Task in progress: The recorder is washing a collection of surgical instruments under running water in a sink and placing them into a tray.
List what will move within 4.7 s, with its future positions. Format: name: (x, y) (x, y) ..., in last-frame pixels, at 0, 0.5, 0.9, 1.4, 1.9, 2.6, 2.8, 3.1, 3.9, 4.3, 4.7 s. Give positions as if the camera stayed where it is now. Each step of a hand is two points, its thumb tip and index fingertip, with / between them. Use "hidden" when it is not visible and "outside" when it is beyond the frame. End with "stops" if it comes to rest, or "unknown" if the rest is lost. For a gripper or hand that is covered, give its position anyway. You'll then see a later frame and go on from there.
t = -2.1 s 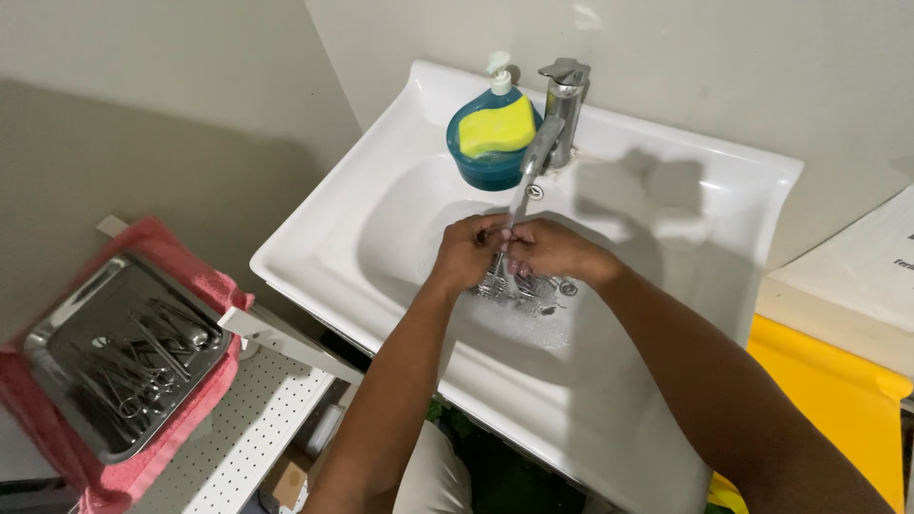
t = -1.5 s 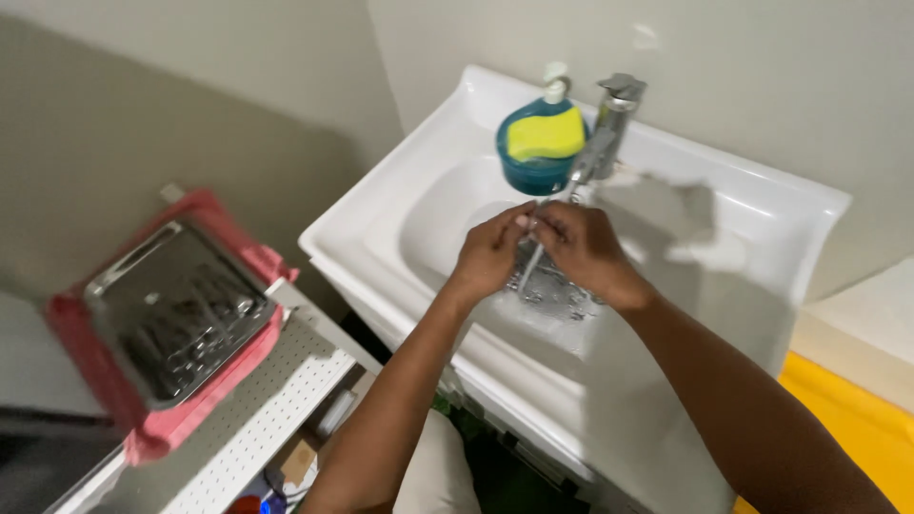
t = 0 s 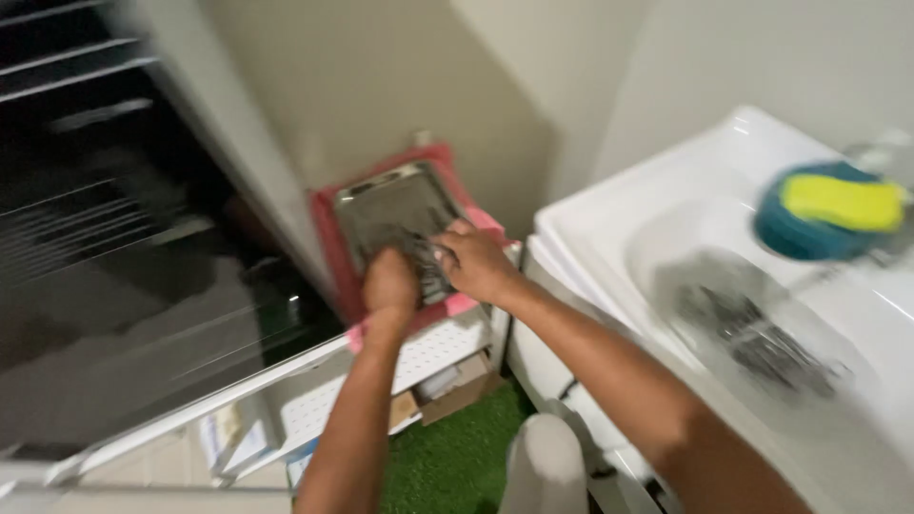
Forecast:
slender steel probe: hidden hidden hidden (753, 344) (749, 343) (768, 319) (763, 342) (762, 332) (778, 321) (788, 313) (779, 324)
left hand: (406, 257)/(403, 264) (695, 310)/(709, 306) (710, 345)/(701, 335) (693, 313)/(683, 284) (749, 325)/(727, 327) (758, 352)/(759, 308) (744, 353)/(732, 326) (739, 340)/(746, 317) (755, 350)/(738, 342) (768, 325)/(779, 316) (780, 307)/(775, 282)
right hand: (444, 255)/(438, 243) (736, 346)/(736, 346) (729, 377)/(727, 373) (756, 363)/(762, 363) (746, 364)/(758, 367) (765, 320)/(752, 325) (765, 330)/(761, 322) (774, 314)/(760, 314) (810, 300)/(799, 295) (807, 303)/(811, 295) (792, 328)/(792, 327)

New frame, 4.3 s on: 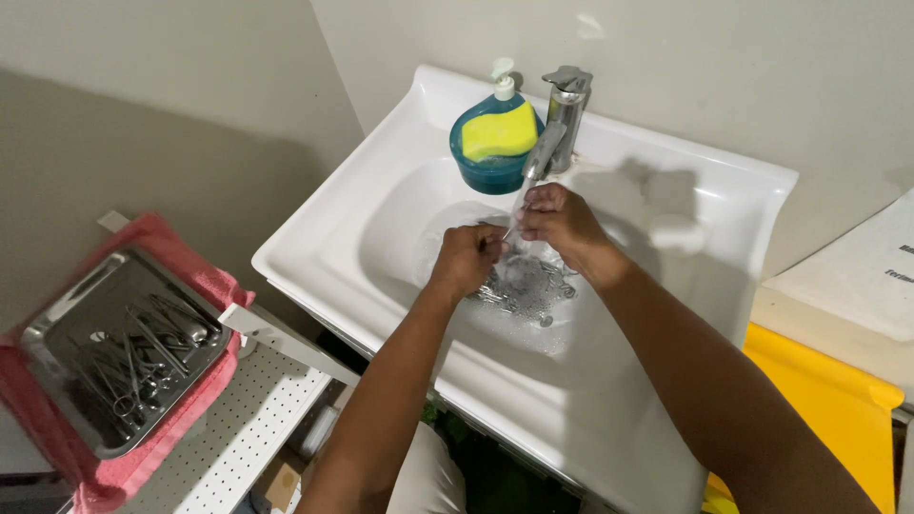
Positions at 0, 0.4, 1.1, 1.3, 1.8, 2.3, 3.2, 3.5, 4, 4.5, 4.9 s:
slender steel probe: (511, 228) (507, 243) (506, 252) (507, 241) (507, 239) (506, 237) (500, 241) (505, 239) (507, 220) (509, 208) (500, 207)
left hand: (500, 247)/(507, 235) (494, 231)/(485, 210) (500, 260)/(504, 252) (503, 264)/(500, 260) (501, 261)/(504, 248) (501, 257)/(499, 250) (503, 265)/(488, 257) (503, 258)/(496, 252) (507, 237)/(505, 226) (518, 235)/(505, 205) (481, 216)/(484, 218)
right hand: (519, 214)/(524, 204) (520, 239)/(523, 238) (507, 238)/(504, 241) (504, 232)/(503, 233) (513, 216)/(511, 222) (507, 223)/(505, 225) (502, 227)/(500, 226) (505, 225)/(503, 225) (508, 210)/(506, 199) (514, 200)/(506, 191) (509, 207)/(514, 203)

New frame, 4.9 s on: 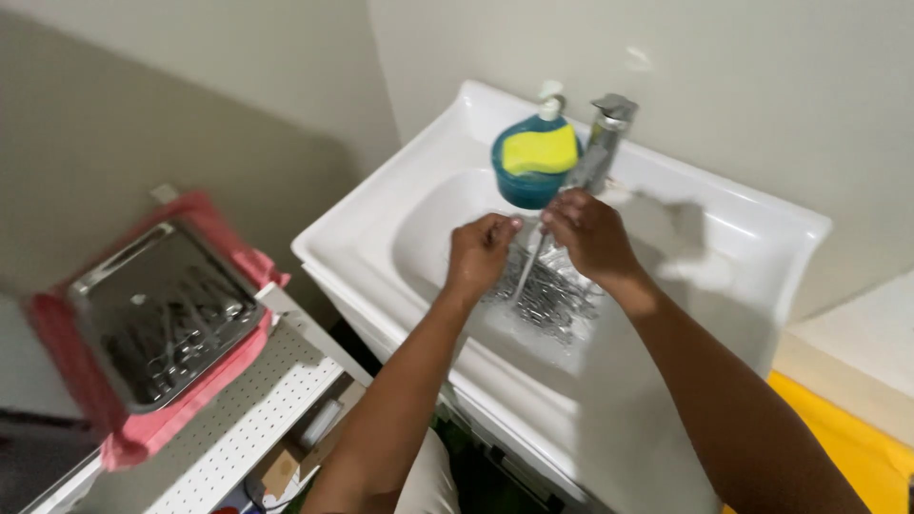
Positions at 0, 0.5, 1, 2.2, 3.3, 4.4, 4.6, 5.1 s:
slender steel probe: (534, 218) (469, 224) (158, 337) hidden hidden hidden hidden hidden
left hand: (515, 226)/(516, 228) (467, 253)/(467, 222) (146, 338)/(131, 330) (505, 286)/(512, 279) (499, 300)/(507, 298) (512, 292)/(512, 287) (519, 285)/(516, 280) (532, 287)/(522, 281)
right hand: (544, 219)/(548, 216) (468, 216)/(464, 208) (172, 325)/(164, 320) (540, 308)/(547, 304) (558, 307)/(553, 300) (533, 256)/(532, 258) (527, 249)/(526, 258) (537, 235)/(536, 247)

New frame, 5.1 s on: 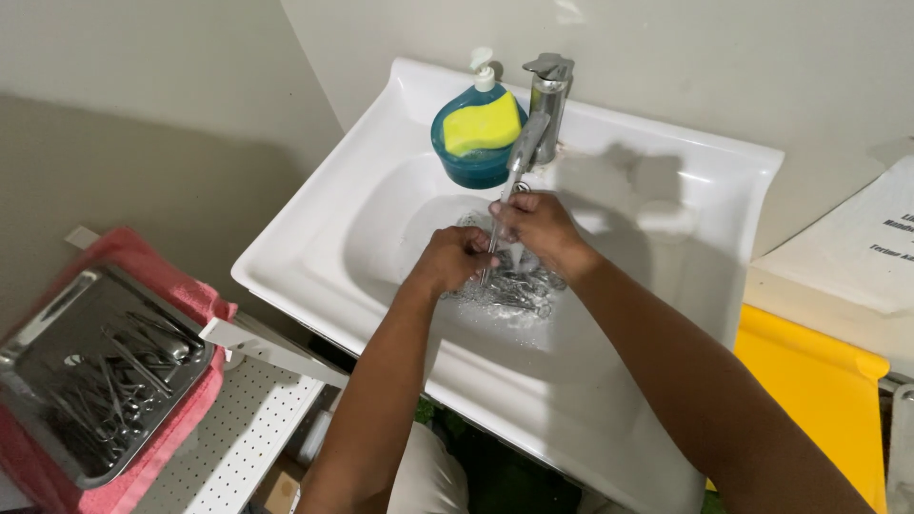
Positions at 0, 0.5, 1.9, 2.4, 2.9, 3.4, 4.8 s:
steel dental probe: (487, 260) (485, 243) (493, 236) (460, 197) (466, 200) (452, 215) hidden
hooked steel dental probe: (497, 224) (496, 215) (502, 204) (504, 181) (505, 188) (484, 212) hidden
left hand: (496, 262)/(486, 256) (482, 251)/(491, 234) (501, 240)/(497, 234) (467, 211)/(474, 187) (470, 218)/(479, 186) (453, 230)/(450, 211) (152, 318)/(144, 312)
right hand: (492, 208)/(495, 220) (497, 198)/(493, 204) (502, 210)/(500, 207) (504, 179)/(485, 157) (504, 182)/(482, 167) (497, 235)/(479, 196) (197, 288)/(194, 280)

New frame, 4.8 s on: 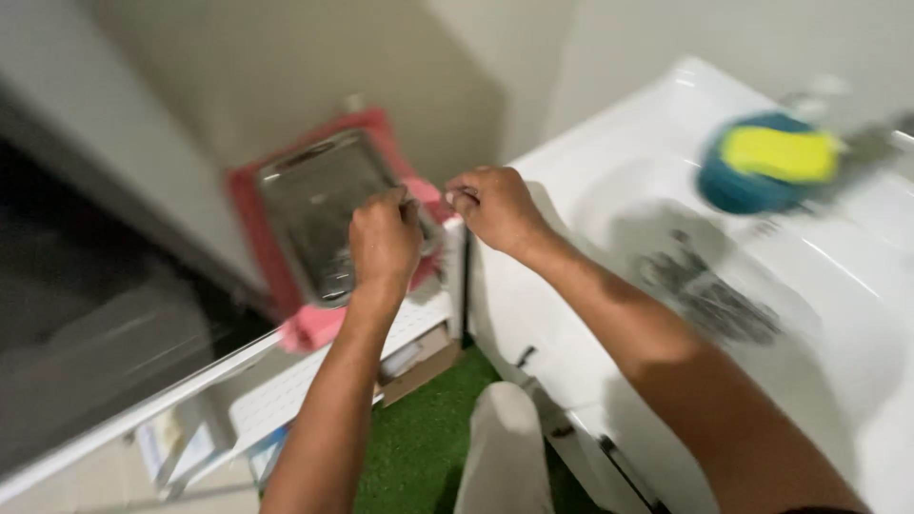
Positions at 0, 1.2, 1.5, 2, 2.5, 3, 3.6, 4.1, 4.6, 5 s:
steel surgical scissors: hidden (736, 290) (738, 290) (753, 280) (729, 288) (726, 290) (725, 280) (721, 292) stops
thin pointed steel instrument: hidden hidden hidden (679, 279) (707, 290) (708, 283) (707, 284) hidden hidden hidden
left hand: (413, 203)/(406, 195) (676, 321)/(676, 301) (696, 346)/(707, 350) (669, 284)/(682, 283) (704, 295)/(699, 290) (694, 290)/(716, 288) (710, 284)/(721, 275) (713, 298)/(700, 298) (706, 303)/(676, 301) (713, 296)/(712, 293)
right hand: (454, 197)/(452, 189) (734, 289)/(732, 294) (751, 315)/(736, 298) (751, 289)/(746, 272) (733, 267)/(726, 268) (745, 256)/(737, 262) (750, 253)/(742, 256) (740, 256)/(735, 260) (739, 261)/(734, 259) (745, 261)/(746, 260)

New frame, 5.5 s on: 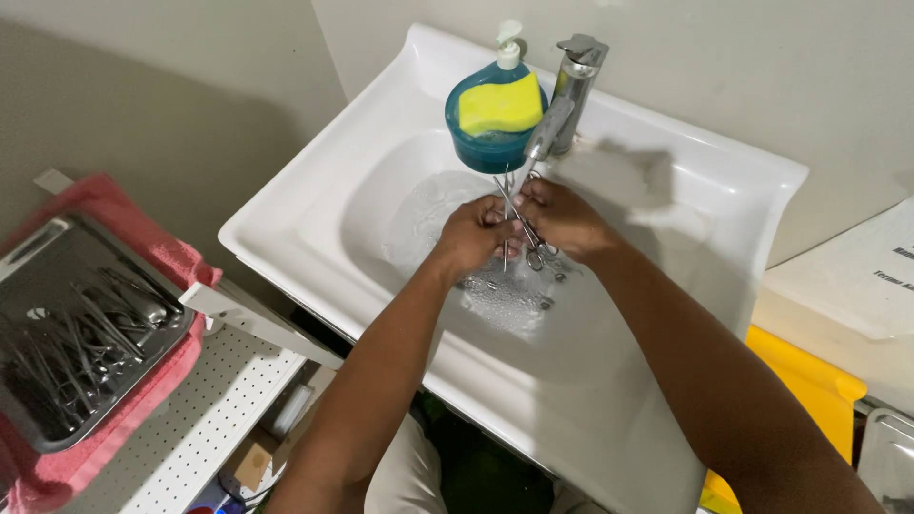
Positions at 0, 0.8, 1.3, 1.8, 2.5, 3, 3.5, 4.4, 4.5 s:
steel surgical scissors: (521, 223) (511, 224) (513, 219) (501, 193) (498, 186) (478, 184) (462, 182) stops
thin pointed steel instrument: (506, 221) (480, 200) (497, 201) (476, 179) (461, 194) (471, 187) (452, 188) (441, 176) (443, 176)
left hand: (517, 226)/(520, 213) (496, 205)/(498, 205) (506, 216)/(512, 210) (485, 199)/(484, 164) (468, 195)/(478, 193) (491, 199)/(491, 204) (474, 190)/(475, 199) (472, 187)/(468, 182) (472, 187)/(470, 182)
right hand: (516, 200)/(512, 208) (515, 232)/(502, 226) (516, 239)/(510, 237) (506, 198)/(500, 188) (500, 196)/(493, 187) (498, 203)/(495, 162) (498, 222)/(490, 185) (482, 233)/(498, 213) (479, 237)/(498, 213)

